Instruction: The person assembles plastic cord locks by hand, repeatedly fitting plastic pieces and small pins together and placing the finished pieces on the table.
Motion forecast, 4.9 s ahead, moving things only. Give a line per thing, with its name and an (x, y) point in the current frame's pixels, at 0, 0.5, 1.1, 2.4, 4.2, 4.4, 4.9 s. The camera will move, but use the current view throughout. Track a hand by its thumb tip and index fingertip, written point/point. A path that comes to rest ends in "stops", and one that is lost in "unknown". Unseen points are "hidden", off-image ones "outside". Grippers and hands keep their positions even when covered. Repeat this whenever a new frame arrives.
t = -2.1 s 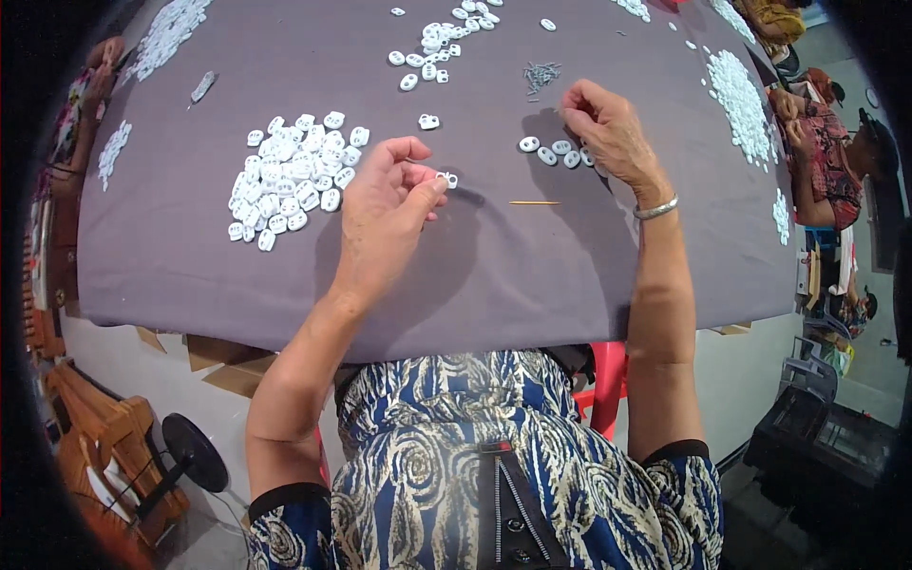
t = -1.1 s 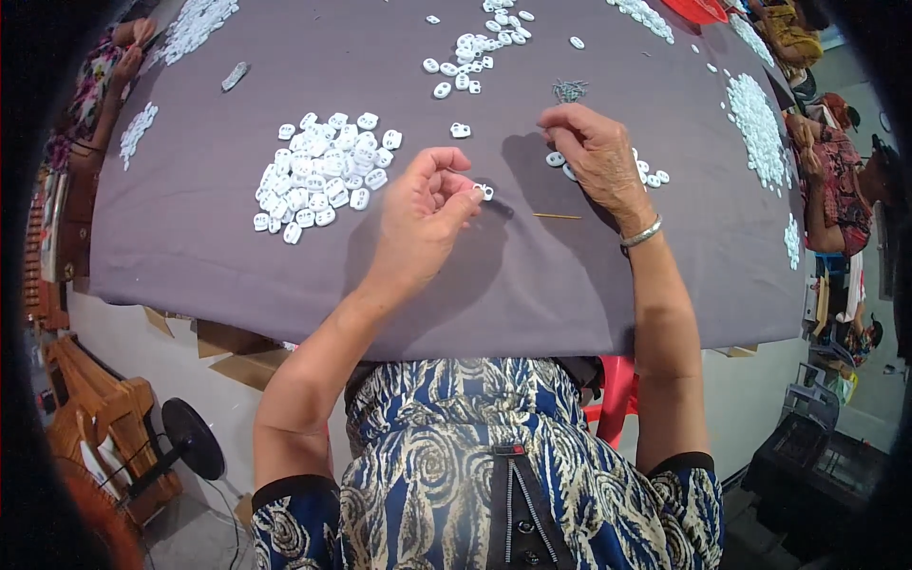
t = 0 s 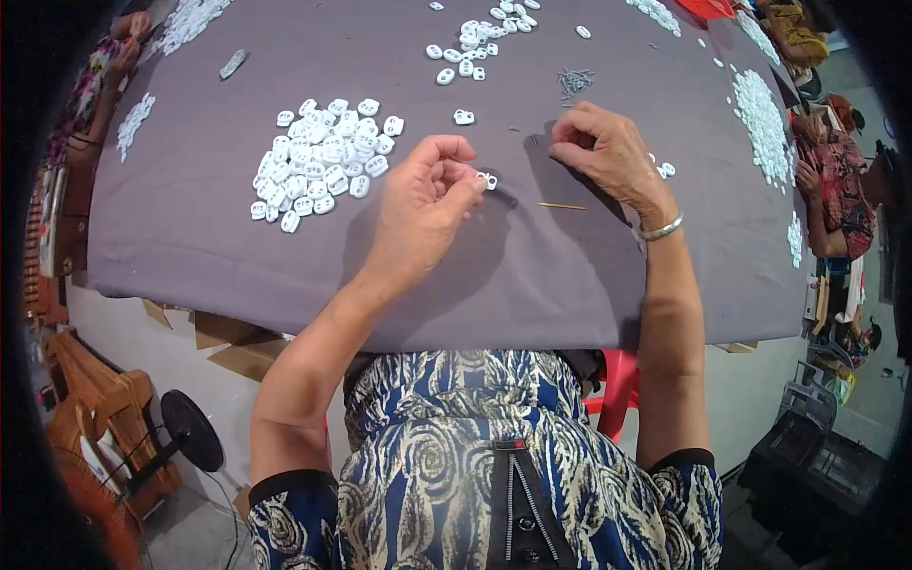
white cord lock plunger: (487, 180) (491, 183) (495, 182) (480, 176) (476, 167) (476, 163) (464, 156)
small metal spring: hidden hidden (497, 170) hidden (477, 155) (478, 150) (464, 143)
white oval cord lock housing: (445, 76) (445, 76) (445, 76) (445, 76) (486, 100) (506, 136) (495, 161)
left hand: (483, 181)/(475, 156) (488, 183)/(480, 160) (490, 184)/(482, 154) (479, 177)/(460, 164) (475, 169)/(458, 149) (474, 164)/(454, 146) (462, 156)/(443, 135)
right hand: (560, 144)/(567, 140) (536, 141)/(549, 134) (508, 160)/(499, 160) (493, 164)/(498, 167) (494, 106)/(489, 94) (513, 140)/(508, 125) (529, 131)/(523, 116)

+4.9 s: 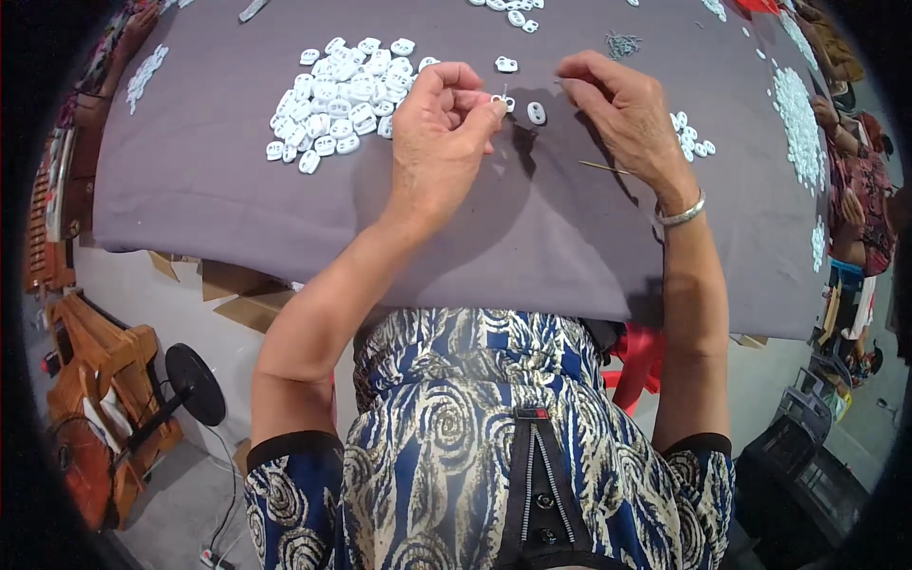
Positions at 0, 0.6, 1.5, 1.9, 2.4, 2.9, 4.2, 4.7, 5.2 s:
white cord lock plunger: (503, 104) (517, 113) (524, 122) (524, 122) (520, 121) (524, 126) (522, 136) hidden hidden
small metal spring: (504, 91) (519, 100) (527, 111) hidden hidden hidden hidden hidden hidden
left hand: (502, 104)/(482, 81) (514, 115)/(498, 89) (518, 125)/(506, 102) (516, 124)/(504, 102) (516, 122)/(503, 98) (515, 123)/(504, 100) (515, 122)/(514, 95) (515, 127)/(512, 105) (515, 119)/(513, 79)
right hand: (573, 87)/(567, 72) (554, 114)/(554, 98) (543, 91)/(533, 87) (537, 100)/(531, 102) (536, 105)/(530, 108) (527, 138)/(524, 96) (506, 150)/(532, 122) (503, 150)/(521, 130) (477, 151)/(483, 132)

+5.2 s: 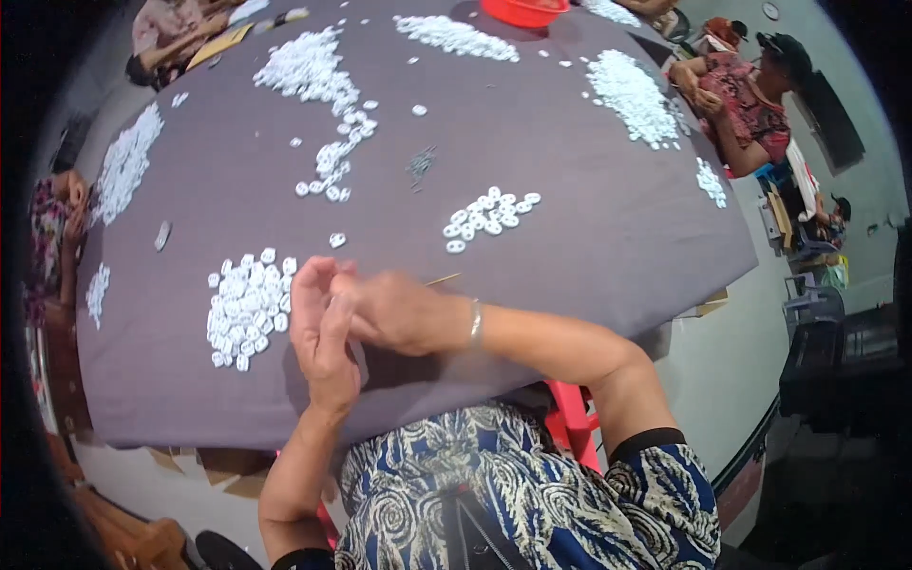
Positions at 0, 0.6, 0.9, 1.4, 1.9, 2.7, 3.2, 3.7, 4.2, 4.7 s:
white cord lock plunger: (338, 239) (338, 239) (338, 239) (338, 239) (338, 239) (336, 240) (335, 241) (351, 258) (345, 266) (347, 271)
left hand: (341, 293)/(333, 261) (306, 254)/(334, 260) (308, 243)/(331, 258) (341, 263)/(336, 256) (320, 303)/(316, 300) (305, 281)/(297, 272) (328, 264)/(320, 240) (354, 261)/(349, 241) (344, 263)/(344, 256) (345, 269)/(349, 259)
right hand: (336, 322)/(339, 303) (334, 311)/(330, 295) (337, 298)/(335, 283) (342, 301)/(350, 289) (339, 325)/(349, 308) (350, 233)/(351, 223) (350, 234)/(351, 226) (362, 251)/(365, 250) (360, 260)/(367, 263) (367, 252)/(368, 255)

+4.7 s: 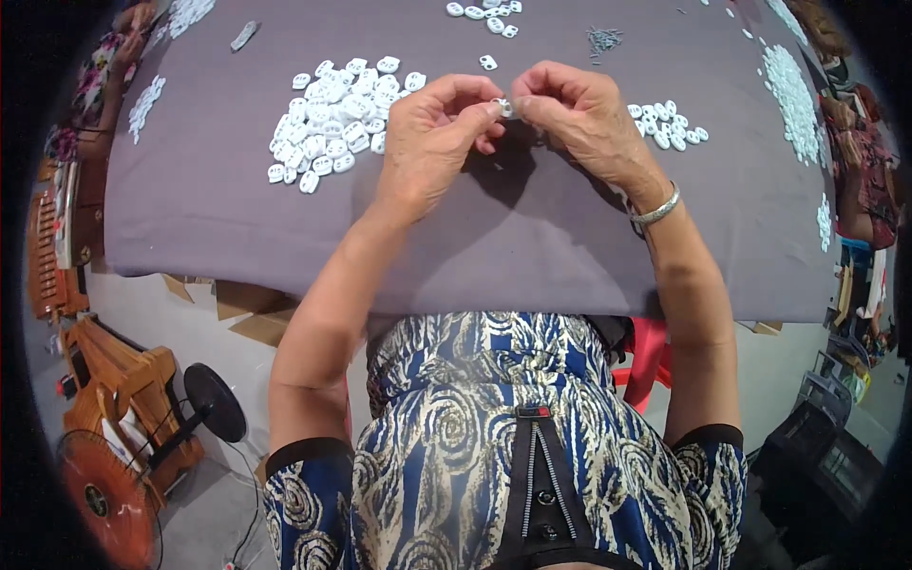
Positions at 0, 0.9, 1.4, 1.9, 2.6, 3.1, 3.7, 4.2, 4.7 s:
white cord lock plunger: (503, 107) (507, 108) (519, 115) (517, 114) (512, 115) (501, 118) (491, 101) (487, 97) (485, 94)
small metal spring: hidden hidden (523, 102) (517, 102) (509, 102) (499, 106) (494, 88) (489, 84) (485, 81)
handful of white cord lock pieces: (482, 16) (482, 16) (482, 16) (482, 16) (482, 16) (482, 16) (482, 16) (460, 6) (547, 90)
left hand: (497, 104)/(503, 96) (503, 106)/(507, 100) (513, 115)/(512, 101) (513, 114)/(508, 95) (513, 113)/(504, 92) (498, 111)/(485, 90) (487, 99)/(470, 81) (484, 94)/(467, 80) (482, 92)/(467, 79)
right hand: (530, 97)/(527, 102) (547, 82)/(553, 80) (531, 88)/(521, 94) (526, 92)/(519, 101) (515, 95)/(517, 107) (510, 99)/(516, 106) (584, 41)/(583, 37) (458, 8)/outside (557, 65)/(554, 61)

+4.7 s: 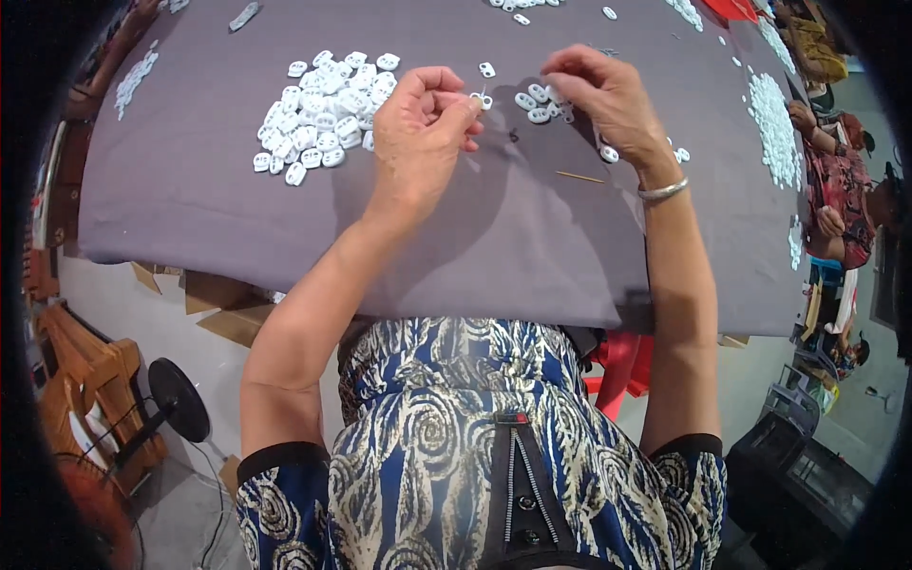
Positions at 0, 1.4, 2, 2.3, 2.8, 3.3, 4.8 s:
white cord lock plunger: (482, 101) (492, 114) (503, 116) (496, 113) (499, 115) (510, 122) (505, 125)
small metal spring: (483, 88) (497, 102) (508, 104) (500, 100) (503, 103) (515, 110) hidden
white oval cord lock housing: hidden (529, 119) (528, 110) (517, 128) (535, 106) (532, 96) (505, 110)
left hand: (480, 99)/(466, 85) (489, 114)/(477, 94) (498, 116)/(488, 92) (491, 112)/(481, 91) (493, 114)/(483, 91) (504, 123)/(496, 99) (501, 123)/(492, 94)
right hand: (553, 79)/(550, 75) (533, 122)/(538, 109) (538, 114)/(541, 105) (532, 142)/(532, 127) (542, 106)/(535, 97) (536, 98)/(535, 93) (523, 109)/(516, 106)

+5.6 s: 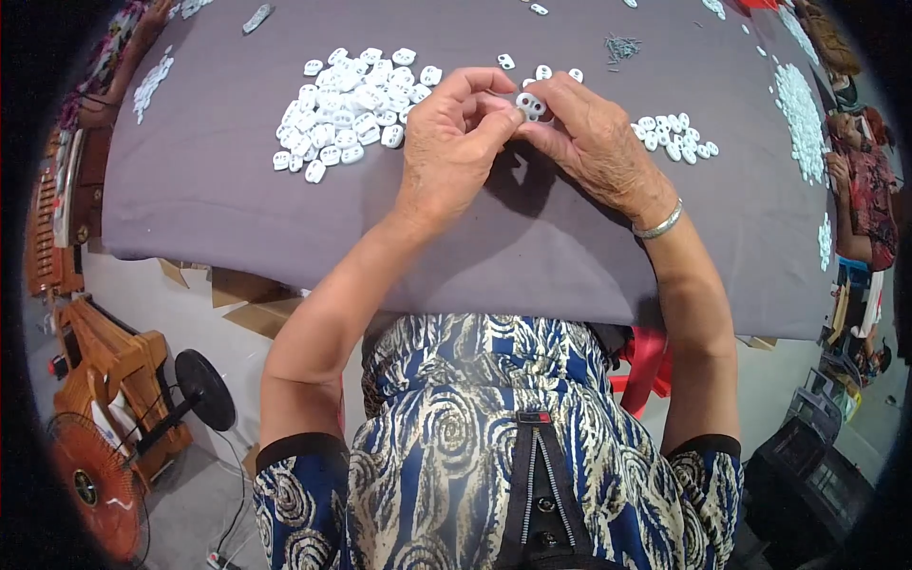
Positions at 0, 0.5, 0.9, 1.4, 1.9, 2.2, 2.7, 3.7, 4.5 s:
white cord lock plunger: (524, 120) (527, 121) (525, 133) (536, 135) (539, 146) (545, 156) (549, 169) (542, 152) hidden
white oval cord lock housing: (530, 105) (534, 110) (528, 119) (537, 123) (542, 137) (549, 145) (555, 154) (544, 142) (470, 154)
left hand: (515, 112)/(512, 87) (518, 104)/(519, 84) (520, 113)/(514, 92) (523, 113)/(523, 102) (525, 120)/(527, 108) (529, 129)/(529, 111) (534, 141)/(530, 114) (525, 131)/(524, 107) (437, 91)/(493, 115)
right hand: (520, 130)/(528, 93) (527, 130)/(531, 101) (517, 141)/(527, 105) (510, 151)/(542, 122) (510, 163)/(545, 142) (516, 171)/(551, 151) (512, 189)/(551, 151) (504, 176)/(544, 146) (459, 179)/(478, 156)

